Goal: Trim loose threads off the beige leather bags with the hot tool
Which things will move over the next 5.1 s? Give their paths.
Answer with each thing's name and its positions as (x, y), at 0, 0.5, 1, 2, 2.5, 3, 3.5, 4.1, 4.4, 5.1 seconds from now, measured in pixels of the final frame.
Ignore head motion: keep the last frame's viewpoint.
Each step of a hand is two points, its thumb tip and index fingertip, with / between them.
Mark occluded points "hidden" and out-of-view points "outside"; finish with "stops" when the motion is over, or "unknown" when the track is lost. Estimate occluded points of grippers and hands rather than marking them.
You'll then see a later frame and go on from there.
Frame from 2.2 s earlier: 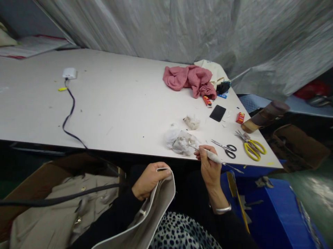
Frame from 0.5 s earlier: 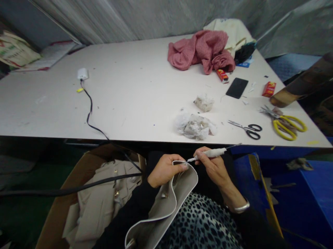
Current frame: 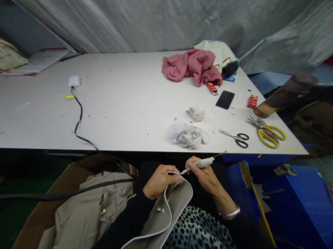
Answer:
beige leather bag: (164, 213) (156, 212) (153, 212) (153, 221) (153, 226) (151, 225) (137, 193) (135, 202) (136, 199) (141, 193)
white corded hot tool: (200, 165) (214, 148) (205, 145) (196, 163) (195, 178) (210, 183) (220, 189) (179, 180) (167, 175) (179, 180)
left hand: (185, 179)/(179, 181) (175, 172)/(173, 174) (173, 171)/(171, 173) (174, 176)/(172, 177) (174, 175)/(171, 177) (173, 174)/(169, 175) (102, 163)/(99, 162) (108, 206)/(106, 210) (111, 207)/(109, 214) (115, 205)/(112, 213)
right hand: (189, 164)/(187, 172) (205, 141)/(201, 141) (197, 140)/(195, 139) (184, 163)/(182, 168) (181, 178)/(179, 178) (198, 172)/(193, 167) (204, 176)/(202, 176) (170, 178)/(168, 169) (161, 175)/(166, 168) (165, 179)/(175, 174)

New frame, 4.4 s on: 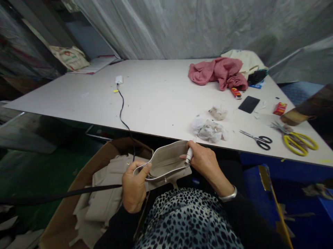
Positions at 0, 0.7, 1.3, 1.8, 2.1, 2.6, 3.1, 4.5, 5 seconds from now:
beige leather bag: (165, 165) (169, 162) (168, 167) (158, 188) (167, 180) (153, 166) (186, 175) (186, 183) (188, 181)
white corded hot tool: (189, 155) (201, 159) (203, 159) (199, 160) (204, 156) (238, 145) (229, 139) (224, 149) (226, 150)
left hand: (151, 163)/(148, 168) (150, 165)/(147, 171) (137, 164)/(137, 176) (173, 161)/(183, 149) (188, 157)/(194, 152) (181, 134)/(178, 136) (197, 155)/(195, 155) (204, 159)/(201, 160) (203, 159)/(200, 160)
right hand: (184, 154)/(189, 149) (189, 156)/(197, 154) (189, 155)/(199, 154) (183, 159)/(191, 157) (190, 151)/(196, 152) (230, 136)/(224, 133) (219, 133)/(219, 132) (211, 146)/(210, 154) (214, 145)/(211, 153)

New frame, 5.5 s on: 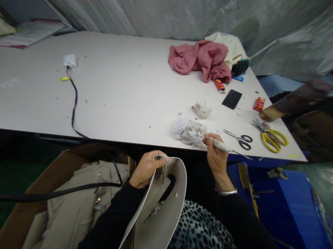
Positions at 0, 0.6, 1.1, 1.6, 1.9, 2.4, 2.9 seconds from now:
beige leather bag: (159, 204) (158, 207) (157, 209) (157, 212) (159, 211) (158, 214) (159, 229)
white corded hot tool: (217, 144) (211, 141) (204, 155) (197, 157) (193, 151) (208, 170) (185, 174)
left hand: (171, 160)/(167, 161) (171, 161)/(166, 161) (172, 163)/(168, 163) (173, 166)/(170, 165) (174, 165)/(170, 164) (173, 164)/(169, 164) (178, 177)/(174, 170)
right hand: (208, 137)/(205, 138) (199, 136)/(199, 136) (190, 152)/(187, 155) (183, 156)/(182, 161) (180, 151)/(179, 156) (196, 162)/(190, 156) (172, 175)/(179, 172)

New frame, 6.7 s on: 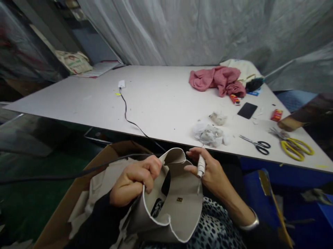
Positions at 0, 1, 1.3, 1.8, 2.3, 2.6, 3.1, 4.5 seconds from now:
beige leather bag: (168, 197) (180, 201) (176, 198) (183, 182) (187, 172) (189, 170) (189, 173) (190, 174)
white corded hot tool: (201, 165) (212, 172) (210, 170) (208, 158) (233, 143) (230, 141) (224, 140) (238, 145)
left hand: (151, 185)/(147, 199) (184, 184)/(192, 172) (194, 168)/(203, 158) (196, 155)/(198, 153) (196, 144)/(193, 147) (198, 145)/(196, 148) (200, 147)/(198, 149) (201, 147)/(198, 149)
right hand: (187, 167)/(192, 155) (194, 168)/(198, 165) (195, 165)/(200, 164) (201, 151)/(202, 151) (222, 136)/(222, 136) (219, 136)/(219, 136) (216, 135)/(216, 136) (225, 139)/(222, 140)

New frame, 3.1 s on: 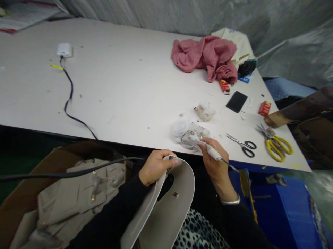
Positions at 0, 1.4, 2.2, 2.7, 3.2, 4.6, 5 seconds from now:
beige leather bag: (162, 206) (162, 211) (158, 209) (161, 215) (163, 214) (143, 191) (136, 189)
white corded hot tool: (211, 151) (228, 161) (217, 151) (211, 160) (205, 158) (204, 207) (186, 187)
left hand: (180, 163)/(177, 163) (181, 163)/(177, 164) (178, 158)/(173, 158) (181, 163)/(176, 163) (182, 163)/(177, 164) (109, 188)/(107, 186) (104, 196)/(103, 195)
right hand: (201, 144)/(201, 143) (213, 151)/(208, 151) (204, 145)/(204, 143) (196, 155)/(192, 158) (191, 155)/(189, 157) (188, 199)/(189, 188) (171, 183)/(174, 167)

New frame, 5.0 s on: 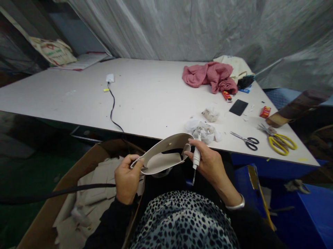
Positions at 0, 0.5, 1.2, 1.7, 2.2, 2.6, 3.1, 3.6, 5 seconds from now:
beige leather bag: (163, 156) (164, 155) (164, 156) (152, 182) (153, 194) (163, 181) (176, 174) (177, 176) (181, 185)
white corded hot tool: (197, 155) (189, 153) (200, 158) (205, 166) (200, 164) (199, 158) (224, 144) (221, 141) (221, 150)
left hand: (143, 159)/(141, 160) (145, 158)/(141, 161) (139, 162)/(136, 168) (119, 166)/(109, 175) (178, 154)/(187, 151) (186, 153)/(190, 151) (191, 147)/(189, 151) (193, 150)/(192, 152) (199, 157)/(197, 159)
right hand: (186, 153)/(188, 142) (187, 149)/(186, 147) (188, 151)/(196, 149) (185, 163)/(196, 160) (184, 160)/(191, 159) (190, 150)/(192, 149) (214, 135)/(213, 135) (210, 134)/(210, 134) (208, 146)/(206, 152)

